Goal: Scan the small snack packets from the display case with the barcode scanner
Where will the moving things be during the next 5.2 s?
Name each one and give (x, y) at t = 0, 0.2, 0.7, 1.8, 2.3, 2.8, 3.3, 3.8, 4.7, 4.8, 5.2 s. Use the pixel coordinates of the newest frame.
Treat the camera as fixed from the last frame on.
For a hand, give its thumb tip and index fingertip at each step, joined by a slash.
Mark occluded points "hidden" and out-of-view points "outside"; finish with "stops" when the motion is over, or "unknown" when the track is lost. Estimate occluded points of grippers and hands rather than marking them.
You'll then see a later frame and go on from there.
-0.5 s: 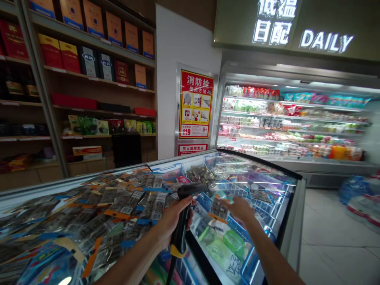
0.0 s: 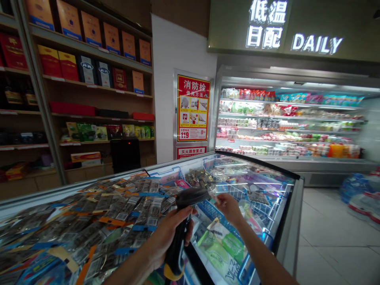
black and yellow barcode scanner: (183, 220) (184, 220) (191, 225) (195, 230) (179, 217) (156, 216) (139, 213) (138, 215) (183, 215) (180, 211) (174, 214)
orange-edged snack packet: (214, 199) (216, 203) (230, 194) (232, 193) (240, 201) (242, 202) (245, 205) stops
blue-edged snack packet: hidden hidden hidden hidden hidden hidden hidden (157, 257) (227, 195) (229, 205) (241, 204)
left hand: (192, 205)/(197, 214) (193, 205)/(196, 216) (201, 215)/(199, 225) (205, 220)/(203, 231) (191, 203)/(189, 216) (168, 200)/(167, 214) (150, 198)/(154, 210) (151, 198)/(157, 207) (193, 201)/(194, 213) (190, 198)/(191, 209) (186, 197)/(187, 208)
right hand: (218, 199)/(218, 196) (217, 204)/(216, 196) (235, 188)/(228, 189) (241, 184)/(230, 185) (242, 194)/(244, 194) unknown

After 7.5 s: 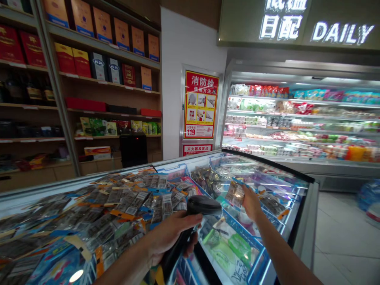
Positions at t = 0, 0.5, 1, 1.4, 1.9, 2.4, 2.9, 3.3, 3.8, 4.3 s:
black and yellow barcode scanner: (191, 226) (197, 230) (197, 234) (192, 227) (187, 221) (187, 222) (188, 221) (190, 224) (191, 227) (188, 224)
left hand: (202, 216)/(198, 227) (209, 225)/(204, 235) (208, 229)/(206, 234) (204, 220)/(202, 228) (200, 212)/(196, 220) (200, 211)/(195, 222) (201, 213)/(197, 220) (203, 220)/(197, 226) (201, 225)/(197, 228) (200, 221)/(193, 228)

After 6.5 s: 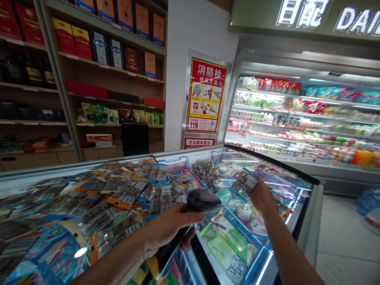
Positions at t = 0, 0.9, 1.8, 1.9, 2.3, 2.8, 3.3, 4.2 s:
black and yellow barcode scanner: hidden (191, 218) (191, 218) (191, 219) (192, 222) (192, 224) (198, 218) (195, 219)

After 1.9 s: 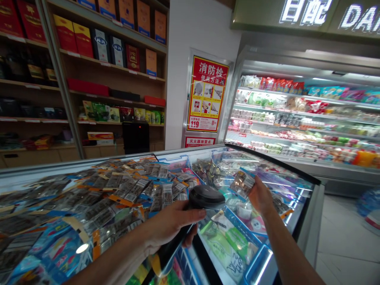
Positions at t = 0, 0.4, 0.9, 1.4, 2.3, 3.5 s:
left hand: (208, 212)/(200, 220) (207, 215)/(199, 220) (206, 219)/(199, 228) (212, 212)/(208, 218) (211, 213)/(206, 218) (207, 211)/(201, 218)
right hand: (254, 174)/(246, 171) (257, 174)/(250, 172) (257, 175)/(250, 172) (257, 175)/(251, 173) (261, 176)/(257, 174) (261, 177)/(255, 174)

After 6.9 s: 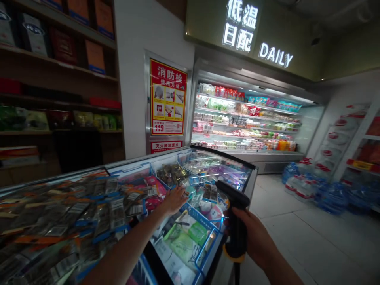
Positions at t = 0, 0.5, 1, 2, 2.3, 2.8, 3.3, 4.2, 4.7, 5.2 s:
black and yellow barcode scanner: (236, 218) (229, 214) (211, 216) (201, 216) (186, 213) (183, 221) (187, 226) (183, 221) (186, 223) (186, 223)
blue-edged snack packet: (191, 195) (182, 190) (170, 176) (169, 173) (164, 171) (162, 171) stops
left hand: (185, 198)/(184, 190) (179, 186)/(178, 185) (176, 185)/(172, 181) (170, 181)/(168, 178) (165, 178)/(162, 177) (163, 178)/(161, 178) stops
right hand: (232, 208)/(230, 208) (226, 204)/(221, 206) (205, 204)/(203, 208) (195, 200)/(194, 212) (182, 197)/(181, 207) (177, 211)/(176, 226) (184, 217)/(180, 225) (178, 207)/(176, 221) (180, 212)/(178, 221) (180, 212)/(178, 223)

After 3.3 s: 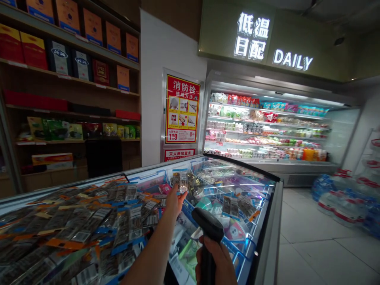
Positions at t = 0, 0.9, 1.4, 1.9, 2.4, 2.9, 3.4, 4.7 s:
black and yellow barcode scanner: (208, 244) (204, 237) (207, 240) (207, 240) (204, 240) (214, 236) (217, 239) (221, 253)
right hand: (205, 233)/(199, 242) (198, 220)/(196, 237) (200, 227)/(198, 237) (200, 227)/(198, 240) (198, 230)/(196, 241) (206, 220)/(205, 231) (207, 225)/(207, 240) (213, 240)/(213, 261)

